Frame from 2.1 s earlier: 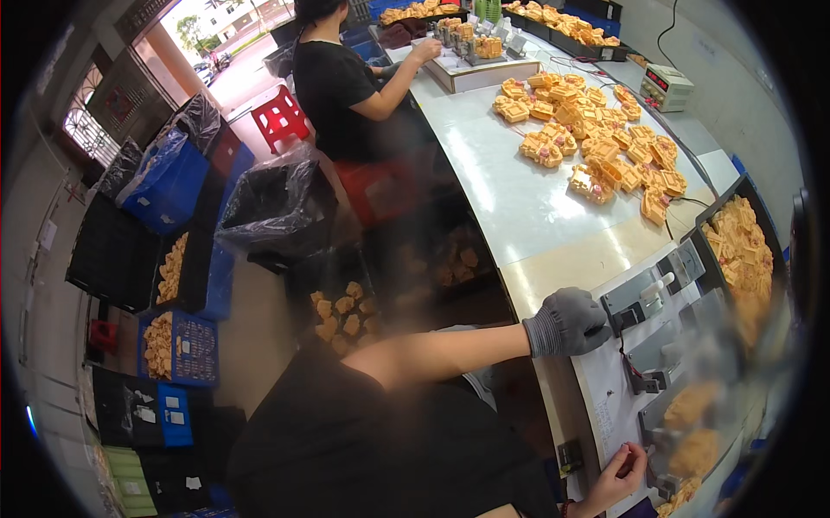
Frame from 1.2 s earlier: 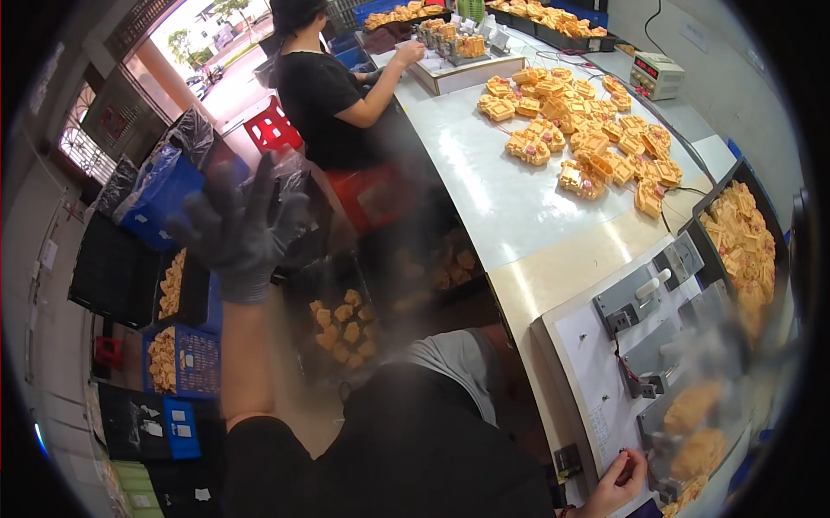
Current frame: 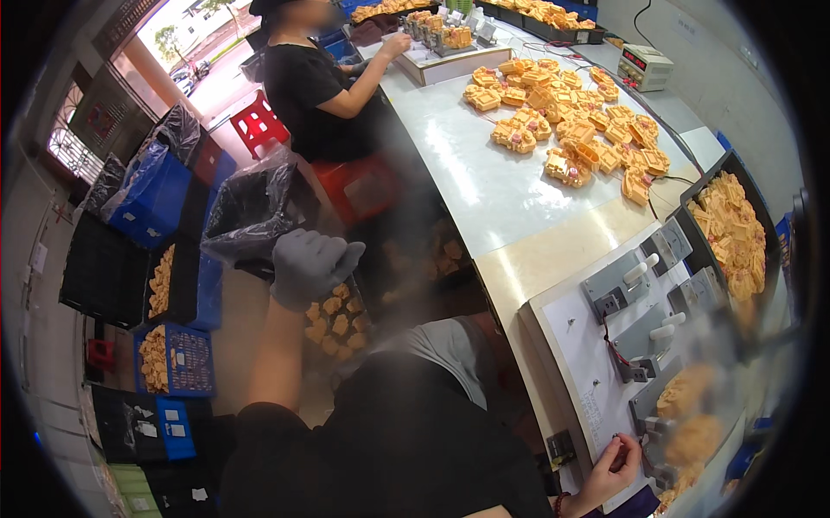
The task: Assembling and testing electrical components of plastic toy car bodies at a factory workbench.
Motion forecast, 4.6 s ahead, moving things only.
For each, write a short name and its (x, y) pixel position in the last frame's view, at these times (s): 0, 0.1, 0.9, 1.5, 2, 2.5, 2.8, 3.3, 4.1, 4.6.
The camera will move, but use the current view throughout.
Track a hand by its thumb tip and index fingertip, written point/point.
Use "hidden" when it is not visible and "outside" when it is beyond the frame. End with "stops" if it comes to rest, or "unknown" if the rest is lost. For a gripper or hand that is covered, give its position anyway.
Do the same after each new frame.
left hand: (357, 244)/(336, 258) (352, 235)/(329, 251) (429, 255)/(421, 256) (590, 340)/(585, 328) (593, 348)/(584, 337) (539, 332)/(552, 327) (492, 269)/(509, 273) (499, 266)/(505, 263) stops
right hand: (620, 440)/(621, 438) (620, 441)/(621, 438) (619, 439)/(619, 438) (609, 449)/(609, 451) (610, 456)/(609, 459) (605, 454)/(605, 458) (588, 488)/(599, 502) outside stops

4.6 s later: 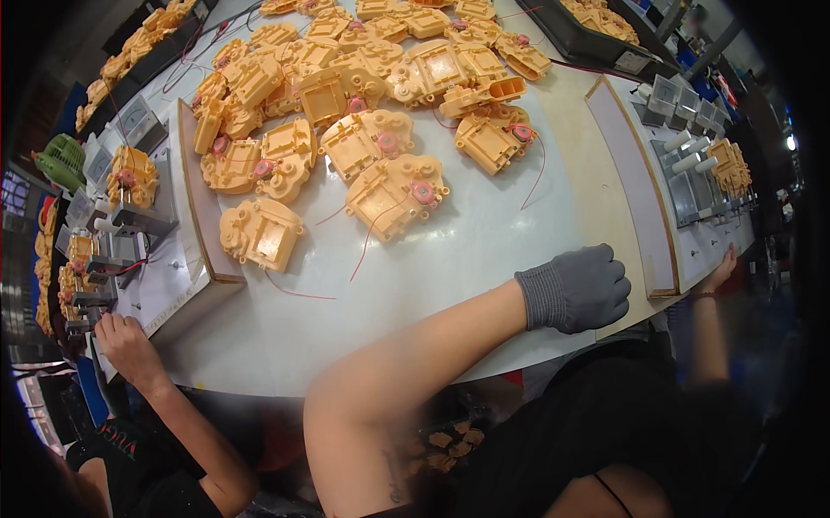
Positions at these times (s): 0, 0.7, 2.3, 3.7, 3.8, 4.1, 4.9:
left hand: (613, 309)/(600, 298) (614, 308)/(601, 299) (606, 272)/(599, 261) (589, 268)/(591, 251) stops
right hand: (728, 253)/(728, 241) (729, 251)/(729, 240) (124, 364)/(110, 321) (300, 448)/(293, 441) (300, 447)/(293, 440) (289, 448)/(283, 435) (289, 447)/(299, 438)

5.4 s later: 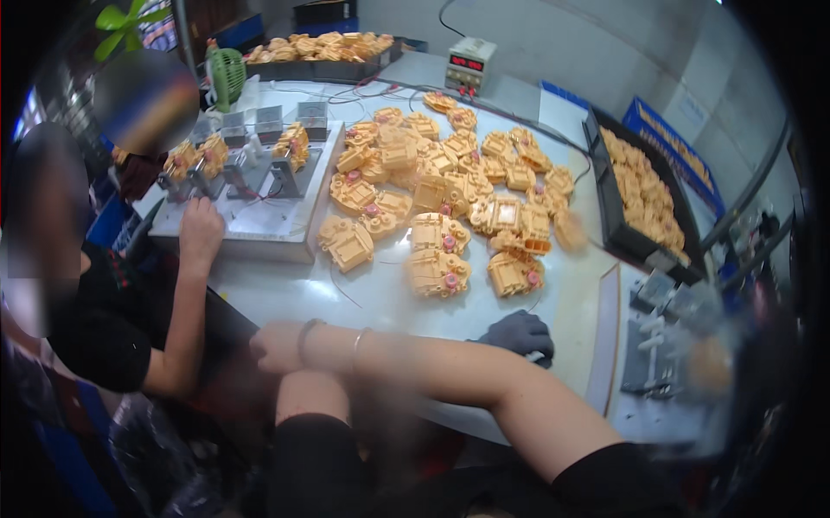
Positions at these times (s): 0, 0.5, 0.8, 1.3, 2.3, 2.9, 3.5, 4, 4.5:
left hand: (541, 356)/(540, 350) (521, 293)/(519, 291) (510, 348)/(510, 352) (626, 410)/(635, 400) (615, 399)/(615, 403) stops
right hand: (265, 370)/(266, 368) (332, 426)/(335, 418) (607, 441)/(597, 427) (685, 403)/(689, 393) (670, 415)/(674, 412) stops

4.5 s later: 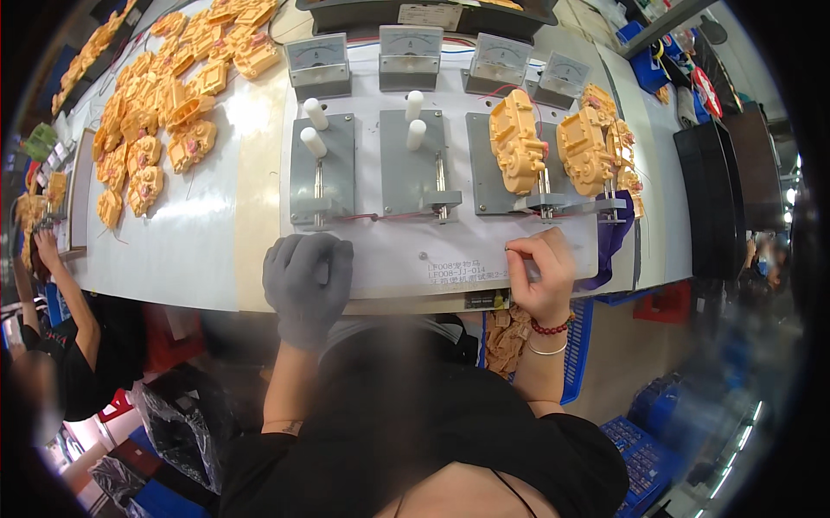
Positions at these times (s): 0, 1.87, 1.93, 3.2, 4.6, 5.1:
orange plastic toy car body: (516, 141) (516, 141) (516, 141) (516, 141) (529, 124) hidden
left hand: (339, 243)/(332, 250) (339, 244)/(331, 251) (340, 244)/(332, 251) (340, 244)/(330, 252) (511, 154)/(519, 119) (525, 398)/(534, 376)
right hand: (515, 252)/(516, 250) (518, 254)/(519, 250) (516, 253)/(519, 249) (513, 248)/(517, 245) (522, 267)/(535, 216) (536, 246)/(585, 199)

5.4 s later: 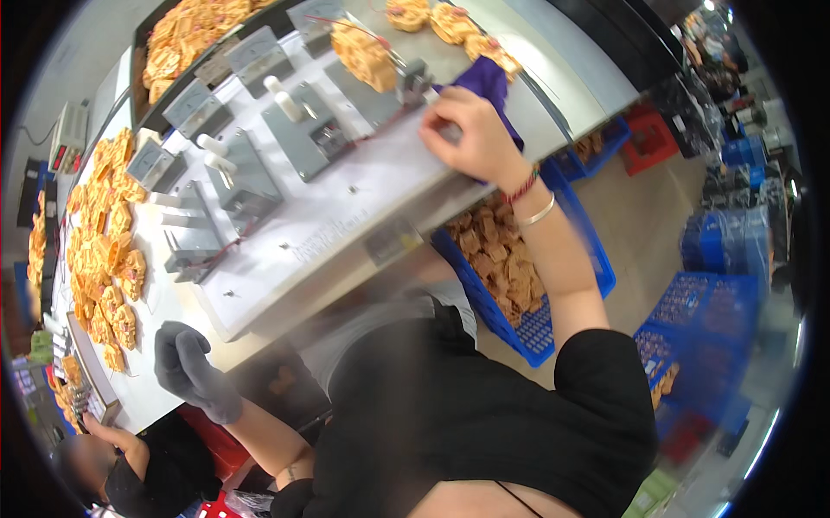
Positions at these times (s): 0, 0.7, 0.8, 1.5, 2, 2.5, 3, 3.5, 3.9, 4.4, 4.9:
orange plastic toy car body: (364, 54) (364, 54) (364, 54) (364, 54) (364, 54) (364, 54) (374, 61) (299, 374) (295, 478) (324, 454) (121, 332)
left hand: (193, 330)/(206, 336) (231, 292)/(225, 294) (227, 290)/(224, 293) (246, 256)/(236, 262) (242, 260)/(233, 270) (235, 213)/(212, 210) (403, 72)/(395, 66) (96, 393)/(69, 349) (288, 477)/(289, 474) (314, 457)/(317, 451) (110, 361)/(114, 338)
right hand: (429, 128)/(435, 124) (447, 144)/(454, 146) (449, 144)/(455, 145) (484, 111)/(483, 102) (467, 102)/(470, 103) (454, 115)/(462, 75) (432, 141)/(436, 107) (445, 103)/(454, 50) (359, 159)/(358, 101) (286, 238)/(270, 213) (308, 271)/(289, 265)

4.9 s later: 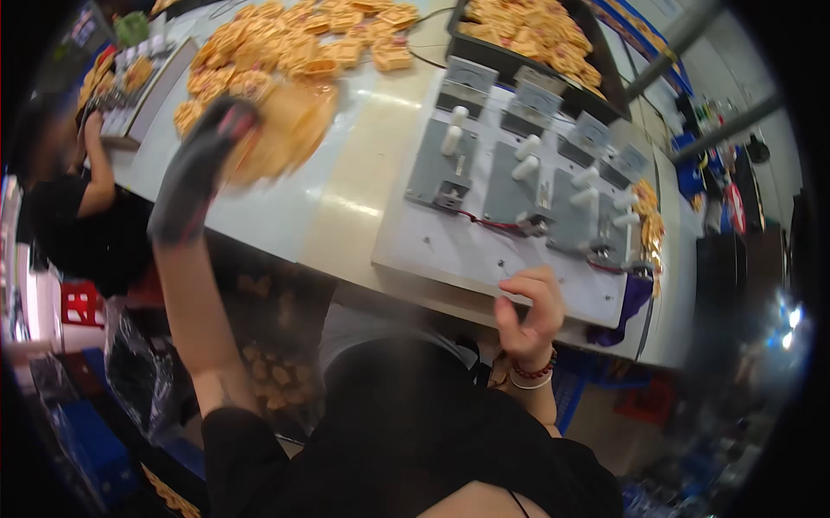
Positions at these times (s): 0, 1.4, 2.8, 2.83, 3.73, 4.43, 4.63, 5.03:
orange plastic toy car body: (280, 129) (285, 119) (448, 144) (448, 146) (482, 115) stops
orange plastic toy car body: (303, 97) (303, 97) (303, 97) (303, 97) (429, 110) (533, 152) (522, 150) (520, 165)
left hand: (231, 130)/(253, 120) (270, 139)/(278, 123) (428, 156)/(477, 156) (427, 155)/(480, 150) (424, 123)/(434, 84) (519, 170)/(547, 180) (508, 203)/(562, 215) (356, 58)/(340, 25)
right hand: (504, 297)/(508, 283) (425, 256)/(439, 203) (418, 269)/(430, 220) (419, 269)/(431, 219) (509, 255)/(538, 220) (506, 282)/(522, 245) (506, 282)/(525, 243) (570, 309)/(597, 284)

